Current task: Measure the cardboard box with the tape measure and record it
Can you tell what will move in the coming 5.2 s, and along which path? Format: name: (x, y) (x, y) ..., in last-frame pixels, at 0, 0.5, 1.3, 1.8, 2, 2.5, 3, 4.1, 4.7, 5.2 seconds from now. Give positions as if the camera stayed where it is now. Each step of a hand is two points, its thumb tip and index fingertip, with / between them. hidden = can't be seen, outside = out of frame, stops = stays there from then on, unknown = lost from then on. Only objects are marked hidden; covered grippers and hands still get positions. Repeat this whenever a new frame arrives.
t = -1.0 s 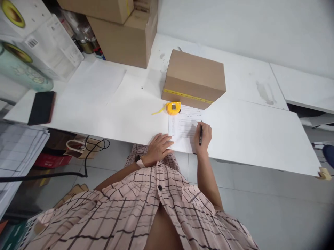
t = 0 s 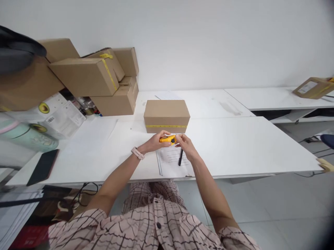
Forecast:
yellow tape measure: (169, 140) (149, 110) (137, 106) (138, 106) (138, 106) (153, 146) (166, 129) (169, 132) (142, 128) (144, 120)
left hand: (171, 143)/(171, 136) (151, 107)/(150, 107) (140, 101)/(140, 103) (141, 101)/(140, 103) unknown
right hand: (176, 133)/(175, 138) (187, 102)/(191, 108) (183, 106)/(184, 109) (183, 106)/(183, 109) (183, 106)/(186, 109) (177, 98)/(177, 103) (174, 95)/(171, 99) (169, 101)/(168, 104) (187, 106)/(183, 109) (178, 97)/(179, 101)

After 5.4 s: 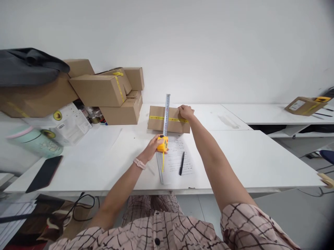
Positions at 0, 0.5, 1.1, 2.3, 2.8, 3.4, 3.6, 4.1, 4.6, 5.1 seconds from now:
yellow tape measure: (162, 144) (168, 155) (167, 156) (163, 191) (159, 149) (164, 149) stops
black pen: (182, 163) (182, 163) (182, 163) (182, 163) (183, 164) (188, 166) (193, 172) (177, 176) (177, 170) (177, 171)
left hand: (164, 139)/(164, 138) (171, 151)/(170, 149) (172, 152)/(170, 150) (166, 200)/(164, 174) (161, 156)/(160, 143) (164, 175)/(165, 164) (163, 181)/(165, 178) (167, 189)/(167, 181) stops
right hand: (180, 107)/(178, 111) (173, 105)/(178, 111) (173, 106)/(178, 111) (186, 151)/(184, 156) (181, 160)/(185, 155) (190, 168)/(188, 162) (187, 164)/(186, 165) (164, 166)/(168, 170) (164, 168)/(168, 172) (165, 169)/(169, 174)

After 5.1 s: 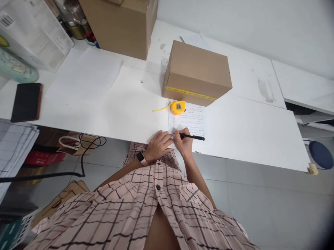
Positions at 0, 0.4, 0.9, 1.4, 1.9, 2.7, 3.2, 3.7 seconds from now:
black pen: (190, 136) (190, 136) (191, 136) (191, 135) (191, 135) (191, 136) (191, 136) (201, 137)
right hand: (176, 131)/(179, 136) (176, 131)/(179, 136) (177, 130)/(180, 136) (177, 131)/(180, 136) (177, 130)/(180, 136) (177, 131)/(180, 136) (178, 131)/(181, 136) (185, 128)/(187, 134)

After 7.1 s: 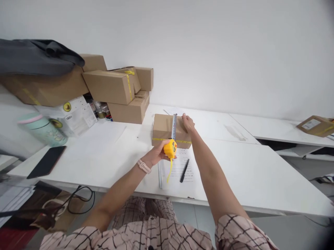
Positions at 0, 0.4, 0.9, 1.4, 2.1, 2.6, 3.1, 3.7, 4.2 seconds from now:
yellow tape measure: (170, 149) (176, 136) (178, 142) (177, 148) (169, 148) (152, 138) (154, 123) (175, 165) (177, 169)
left hand: (172, 140)/(176, 145) (176, 125)/(179, 132) (178, 133)/(181, 138) (178, 140)/(180, 144) (172, 144)/(171, 143) (154, 134)/(152, 132) (156, 119)/(154, 119) (178, 162)/(176, 158) (180, 166)/(178, 161)
right hand: (183, 113)/(181, 118) (181, 114)/(177, 116) (177, 116)/(175, 118) unknown

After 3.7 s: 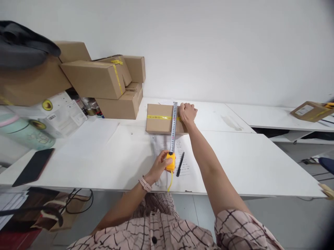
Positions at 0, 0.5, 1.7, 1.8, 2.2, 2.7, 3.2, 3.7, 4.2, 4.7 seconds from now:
yellow tape measure: (170, 162) (173, 166) (167, 181) (167, 181) (167, 182) (167, 179) (150, 157) (141, 155) stops
black pen: (181, 165) (181, 165) (181, 165) (181, 165) (181, 165) (181, 168) (187, 168) (187, 170) (190, 170) (196, 173)
cardboard box with yellow tape stripe: (167, 119) (167, 118) (162, 127) (162, 127) (164, 126) stops
left hand: (173, 159)/(171, 154) (176, 163)/(174, 157) (170, 188)/(169, 172) (170, 188)/(169, 172) (170, 191)/(170, 173) (169, 188)/(163, 166) (153, 166)/(150, 151) (161, 187)/(163, 177) (164, 195)/(167, 185) (163, 190)/(165, 183)
right hand: (183, 103)/(180, 109) (177, 102)/(180, 108) (175, 122)/(177, 124) (178, 124)/(177, 125) (196, 114)/(190, 116) (179, 158)/(179, 160) (187, 162)/(188, 157) (191, 163)/(189, 159) (193, 170)/(189, 162) (191, 165)/(193, 167)

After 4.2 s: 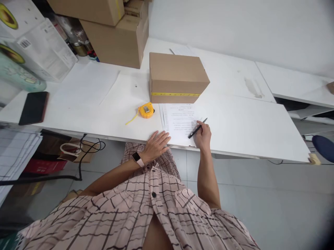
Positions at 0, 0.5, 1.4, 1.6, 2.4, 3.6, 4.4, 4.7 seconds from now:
black pen: (197, 128) (204, 131) (211, 135) (191, 130) (181, 131) (186, 133) stops
right hand: (201, 129)/(197, 122) (201, 124)/(201, 126) (206, 125)/(201, 123) (182, 123)/(176, 131) (174, 123)/(173, 119) (170, 128)/(173, 132) (169, 130)/(171, 134) (168, 130)/(171, 134)

